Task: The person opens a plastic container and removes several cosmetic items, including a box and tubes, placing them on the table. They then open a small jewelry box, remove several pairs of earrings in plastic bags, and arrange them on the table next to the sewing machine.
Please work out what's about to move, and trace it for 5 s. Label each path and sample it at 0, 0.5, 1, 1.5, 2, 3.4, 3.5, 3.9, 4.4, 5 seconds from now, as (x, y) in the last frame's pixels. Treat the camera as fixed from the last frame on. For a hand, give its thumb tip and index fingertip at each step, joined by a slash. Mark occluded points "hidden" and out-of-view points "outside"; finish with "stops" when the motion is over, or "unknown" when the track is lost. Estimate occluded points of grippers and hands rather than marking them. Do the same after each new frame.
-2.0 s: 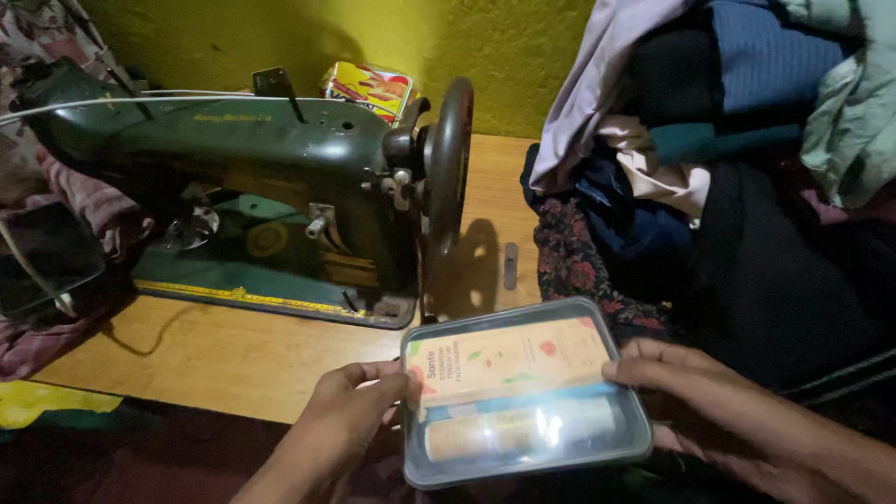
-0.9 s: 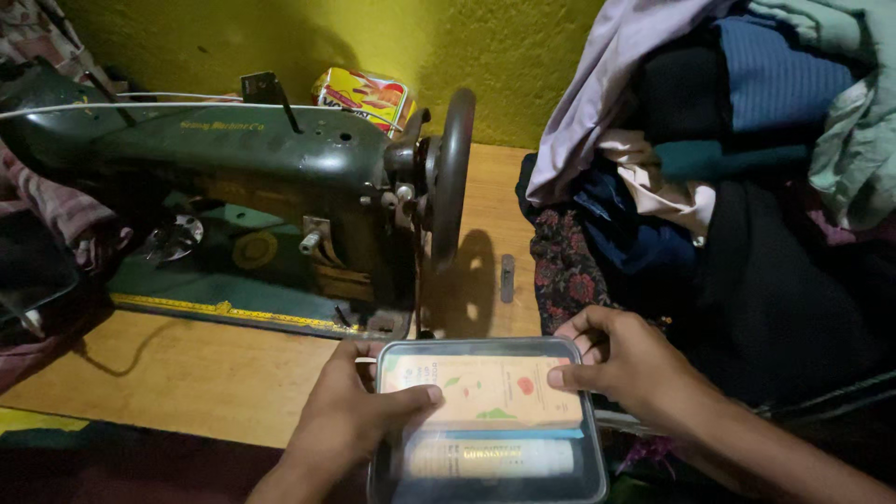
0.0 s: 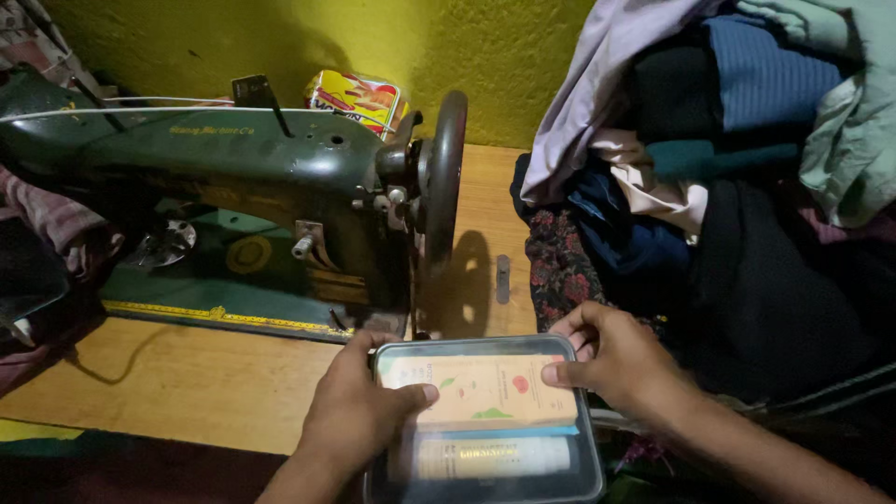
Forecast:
black plastic container base: (483, 423) (480, 415) (483, 408) (482, 407) (489, 407) (494, 395) (494, 393) (495, 389) (492, 397) (493, 402)
clear plastic lid: (483, 421) (480, 412) (483, 403) (482, 404) (489, 403) (494, 389) (494, 386) (495, 382) (493, 391) (494, 396)
peach Sanfe razor box: (479, 389) (478, 377) (479, 375) (476, 373) (485, 375) (481, 362) (481, 361) (480, 358) (479, 363) (484, 372)
left hand: (436, 388)/(400, 351) (437, 373)/(401, 332) (435, 371)/(400, 334) (433, 370)/(396, 331) (436, 377)/(397, 331) (436, 372)/(383, 344) (435, 372)/(380, 344) (435, 372)/(383, 340) (436, 406)/(389, 323) (433, 425)/(406, 332)
right hand: (539, 374)/(554, 345) (539, 364)/(556, 333) (546, 357)/(566, 324) (567, 424)/(576, 402) (571, 465)/(590, 432) (581, 411)/(604, 389) (580, 411)/(603, 386) (583, 409)/(606, 385) (580, 443)/(599, 383) (580, 452)/(603, 410)

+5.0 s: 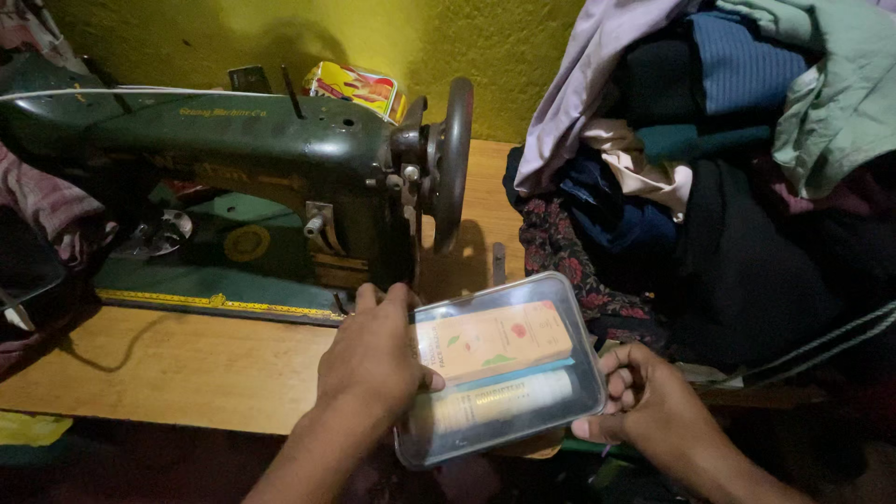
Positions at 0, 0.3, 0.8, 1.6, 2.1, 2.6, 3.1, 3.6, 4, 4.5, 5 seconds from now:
black plastic container base: (494, 375) (496, 372) (498, 369) (503, 372) (503, 372) (511, 376) (497, 379) (491, 397) (482, 378) (482, 382) (485, 373)
clear plastic lid: (494, 370) (496, 366) (500, 361) (507, 363) (506, 358) (513, 329) (512, 312) (403, 252) (199, 368) (245, 361) (237, 337)
left hand: (440, 395)/(411, 309) (437, 387)/(412, 305) (439, 384)/(414, 303) (443, 386)/(416, 303) (487, 476)/(453, 331) (459, 422)/(466, 337) (433, 381)/(439, 341) (309, 355)/(316, 340) (110, 477)/(118, 455) (190, 425)/(204, 407) (214, 386)/(155, 376)
right hand: (575, 422)/(596, 383) (573, 420)/(592, 383) (573, 416)/(599, 379) (584, 422)/(599, 380) (597, 397)/(614, 360) (625, 364)/(616, 344) (603, 405)/(593, 379) (578, 402)/(552, 376) (570, 385)/(556, 370) (559, 384)/(555, 372) (566, 396)/(558, 375)

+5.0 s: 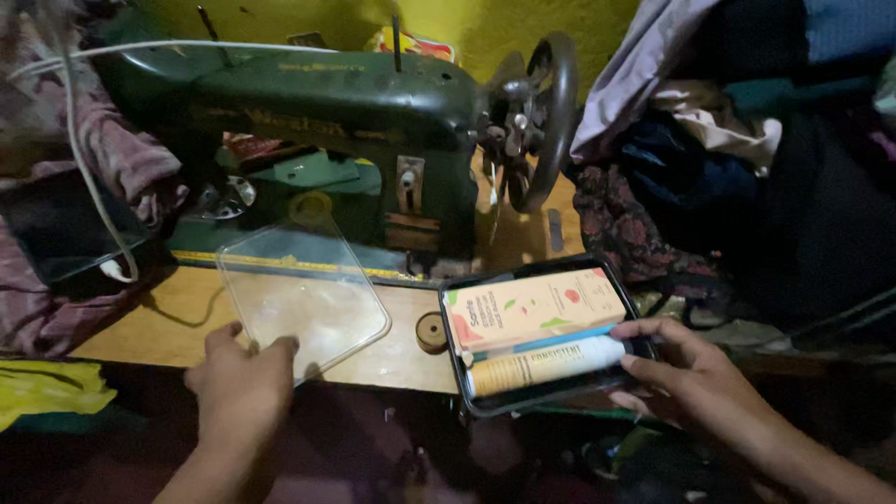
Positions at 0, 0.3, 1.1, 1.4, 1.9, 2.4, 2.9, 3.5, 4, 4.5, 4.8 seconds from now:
peach Sanfe razor box: (536, 307) (536, 307) (525, 312) (532, 312) (540, 308) (550, 307) (539, 312) (552, 294) (266, 282) (389, 306) (377, 288)
left hand: (286, 341)/(227, 331) (376, 291)/(367, 271) (483, 355)/(487, 295) (478, 357)/(481, 303) (462, 268)/(457, 260) (440, 275)/(449, 276) (450, 290)/(431, 290) (454, 254)/(443, 258) (198, 278)/(174, 268) (318, 300)/(309, 282) (332, 330)/(328, 301)
right hand: (626, 360)/(614, 342) (627, 358)/(611, 348) (570, 344)/(549, 298) (585, 339)/(569, 280) (646, 299)/(626, 286) (644, 277)/(625, 281) (632, 295)/(615, 300) (639, 289)/(613, 296) (597, 298)/(580, 312) (597, 323)/(575, 328) (598, 328)/(578, 334)

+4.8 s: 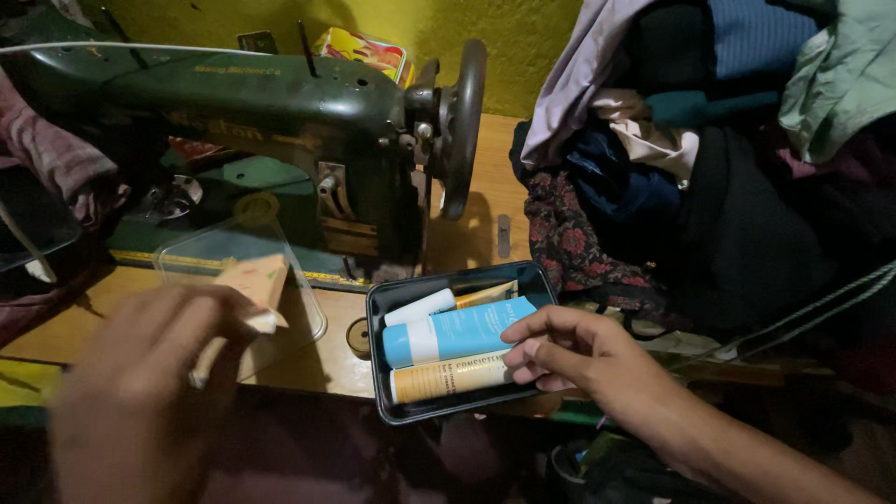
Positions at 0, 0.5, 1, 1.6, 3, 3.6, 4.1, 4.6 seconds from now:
peach Sanfe razor box: (246, 305) (270, 303) (275, 304) (277, 316) stops
rolled yellow measuring tape: (357, 337) (357, 337) (357, 337) (357, 337) (543, 323) (519, 319) (446, 302) (407, 342)
left hand: (239, 343)/(230, 314) (296, 382)/(291, 372) (301, 375)/(304, 364) (360, 364)/(344, 287) (547, 348)/(536, 286) (522, 326)/(518, 287) (455, 288)/(455, 276) (417, 319)/(421, 317)
right hand: (525, 337)/(510, 343) (526, 339)/(510, 346) (526, 340)/(508, 344) (527, 342)/(508, 348) (576, 304)/(539, 306) (580, 292)/(540, 301) (608, 289)/(568, 310) (708, 278)/(684, 289)

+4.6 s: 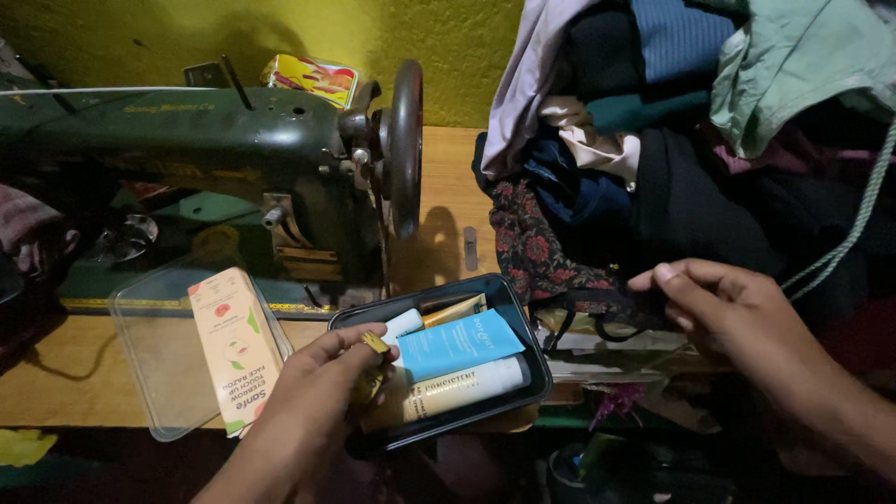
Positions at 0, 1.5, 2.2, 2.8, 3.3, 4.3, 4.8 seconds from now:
rolled yellow measuring tape: (372, 361) (454, 326) (447, 315) (426, 309) (382, 329) (425, 321) (421, 331)
left hand: (378, 338)/(386, 335) (444, 292)/(458, 313) (435, 302)/(442, 305) (421, 305)/(424, 306) (373, 317)/(397, 329) (422, 293)/(426, 303) (399, 309)/(422, 323)
right hand: (662, 273)/(643, 285) (576, 282)/(539, 301) (529, 328)/(484, 305) (450, 335)/(446, 293) (444, 317)/(458, 283) (471, 359)/(463, 331) (496, 397)/(496, 384)

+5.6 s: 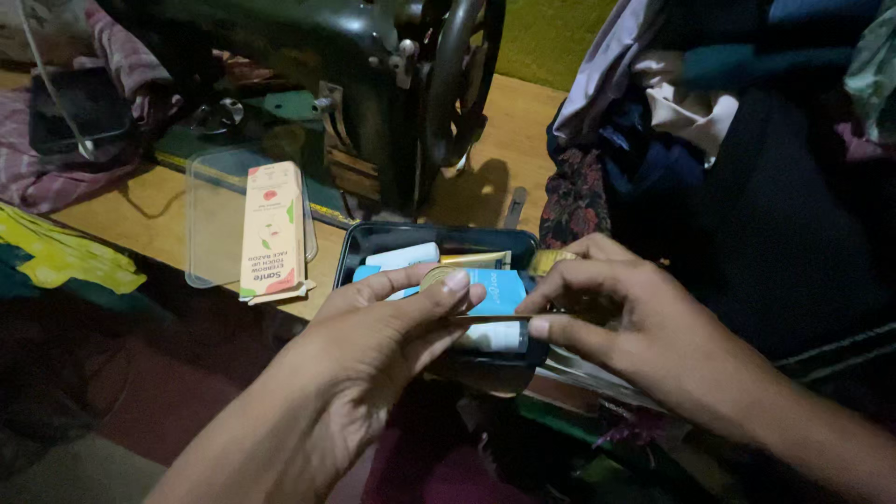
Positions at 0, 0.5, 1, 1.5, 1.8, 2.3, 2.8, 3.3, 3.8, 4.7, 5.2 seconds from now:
rolled yellow measuring tape: (444, 287) (475, 294) (476, 277) (490, 345) (525, 313) (531, 290) (587, 340) (578, 298) (543, 264) (526, 251) (525, 266)
left hand: (456, 272)/(459, 273) (469, 273)/(477, 280) (480, 261)/(482, 266) (500, 333)/(495, 320) (517, 304)/(499, 284) (541, 300)/(537, 278) (565, 331)/(548, 312) (581, 318)/(569, 294) (550, 267)/(536, 261) (520, 242)/(528, 255) (520, 258)/(523, 252)
right hand: (536, 339)/(542, 331) (519, 354)/(536, 352) (524, 325)/(541, 315) (526, 356)/(494, 305) (549, 329)/(529, 306) (570, 300)/(553, 294) (609, 335)/(566, 347) (611, 276)/(579, 328) (586, 291)/(579, 256) (608, 289)/(572, 252) (614, 284)/(584, 253)

